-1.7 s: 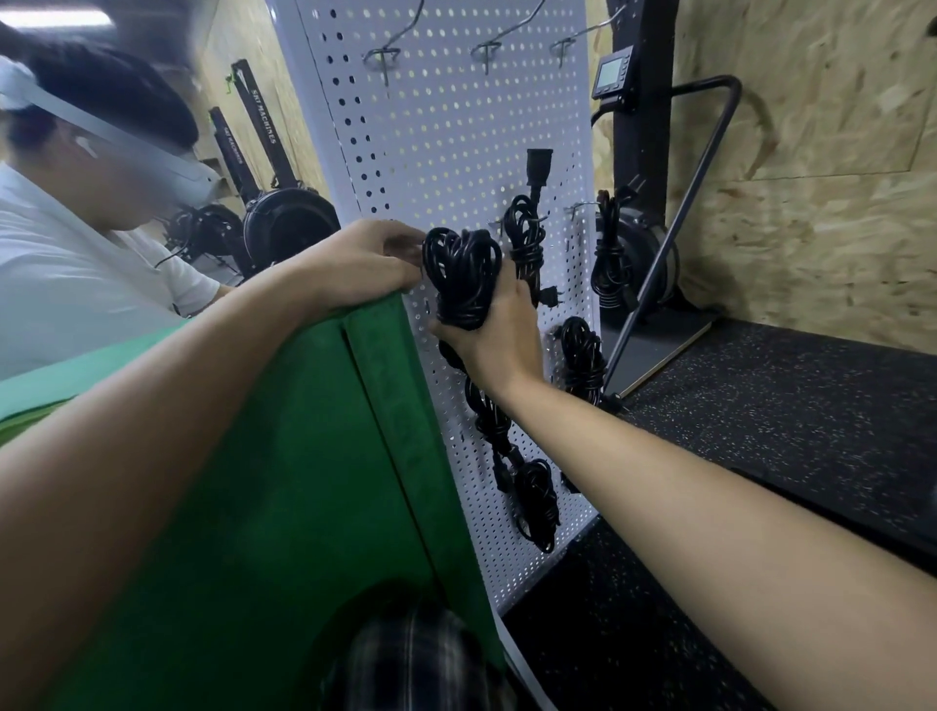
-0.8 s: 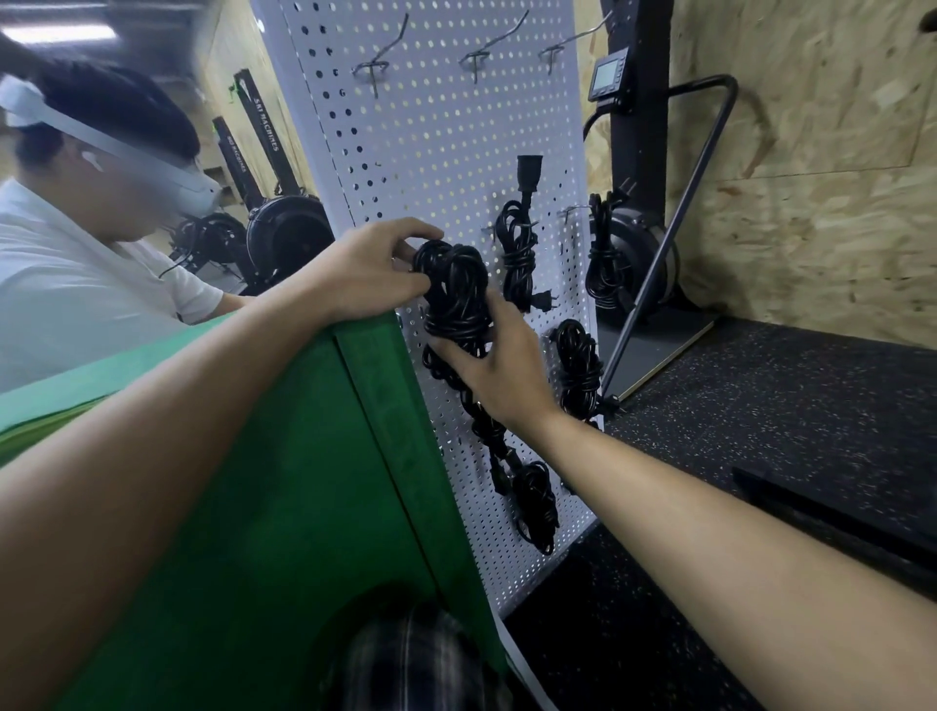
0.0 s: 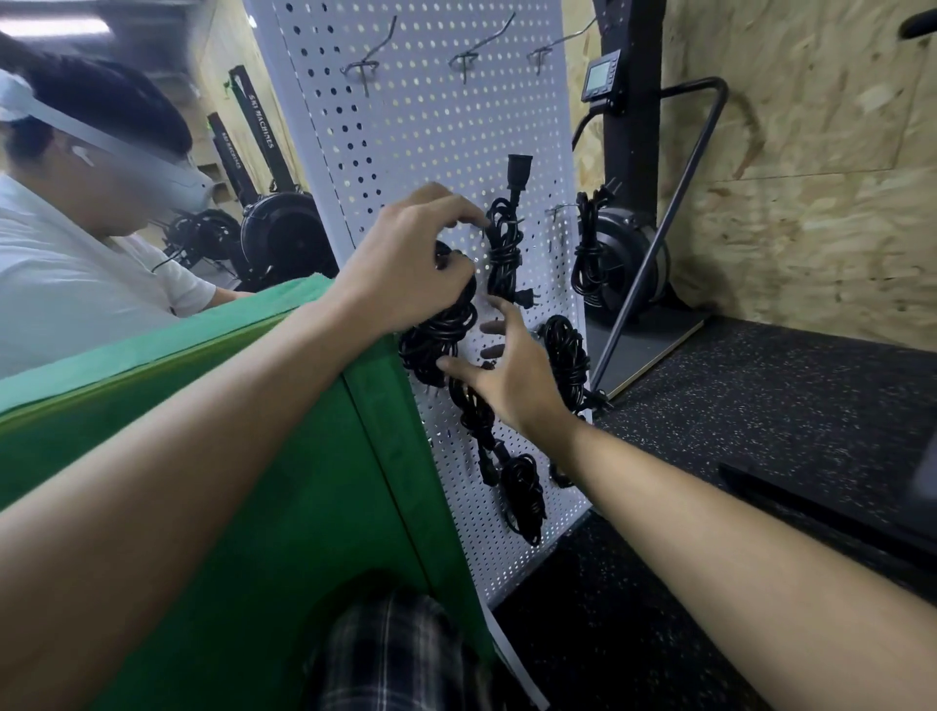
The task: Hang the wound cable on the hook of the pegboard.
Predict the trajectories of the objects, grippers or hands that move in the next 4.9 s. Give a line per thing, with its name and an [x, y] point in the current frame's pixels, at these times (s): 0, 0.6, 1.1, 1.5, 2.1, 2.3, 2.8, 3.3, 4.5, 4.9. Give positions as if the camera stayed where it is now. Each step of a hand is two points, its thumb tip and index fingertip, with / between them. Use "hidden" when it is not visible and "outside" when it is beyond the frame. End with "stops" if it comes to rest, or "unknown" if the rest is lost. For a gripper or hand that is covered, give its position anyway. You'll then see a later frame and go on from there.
small black wound cable: hidden hidden hidden hidden [682, 554] [683, 484] [666, 277] [630, 91] [565, 110] [567, 116]
left hand: [453, 256]/[486, 221] [601, 413]/[609, 397] [629, 558]/[621, 546] [632, 656]/[606, 623] [669, 563]/[653, 524] [678, 499]/[673, 452] [681, 277]/[702, 204] [583, 31]/outside [559, 60]/outside [634, 186]/[660, 141]
right hand: [440, 361]/[489, 299] [615, 453]/[621, 412] [663, 541]/[660, 505] [690, 598]/[681, 561] [705, 565]/[695, 504] [700, 503]/[695, 456] [675, 303]/[700, 257] [642, 93]/[658, 91] [572, 107]/[600, 100] [636, 242]/[651, 224]

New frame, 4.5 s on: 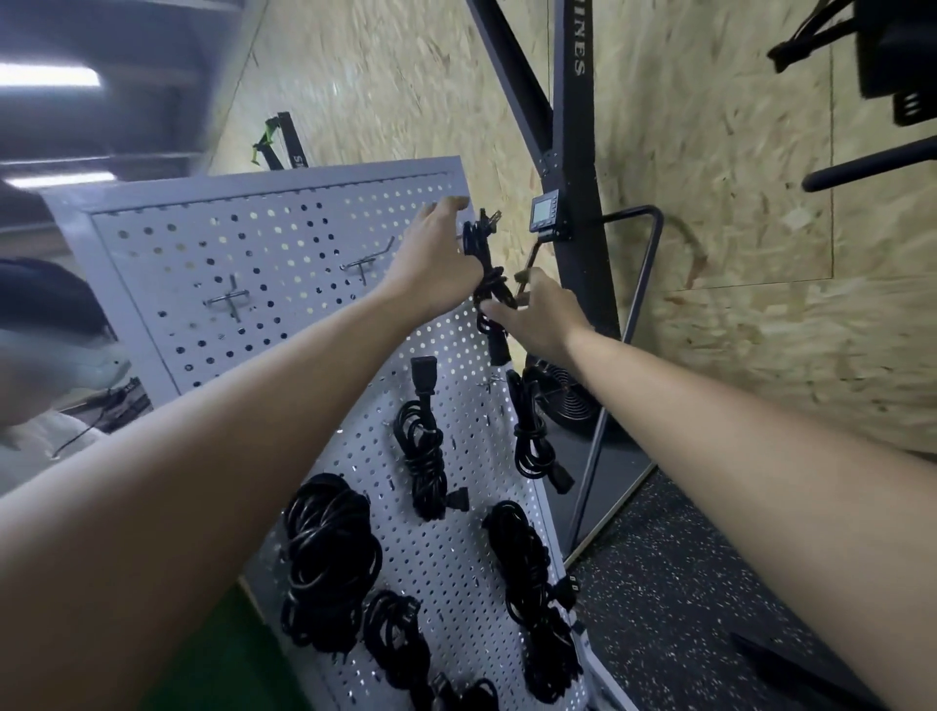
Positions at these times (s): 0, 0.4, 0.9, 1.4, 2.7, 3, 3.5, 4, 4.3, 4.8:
thick black wound cable: hidden hidden hidden outside [633, 646] [562, 488] [495, 289] [432, 257] [418, 269] [404, 278]
left hand: [456, 263]/[461, 197] [548, 403]/[572, 349] outside/[627, 702] outside outside/[660, 565] [428, 408]/[452, 340] [362, 304]/[365, 197] [380, 317]/[379, 239] [376, 315]/[372, 247] [361, 313]/[348, 240]
right hand: [482, 298]/[516, 281] [567, 448]/[584, 419] outside outside outside/[624, 642] [535, 599]/[573, 500] [442, 311]/[506, 249] [390, 299]/[430, 227] [385, 315]/[421, 240] [402, 324]/[427, 247]

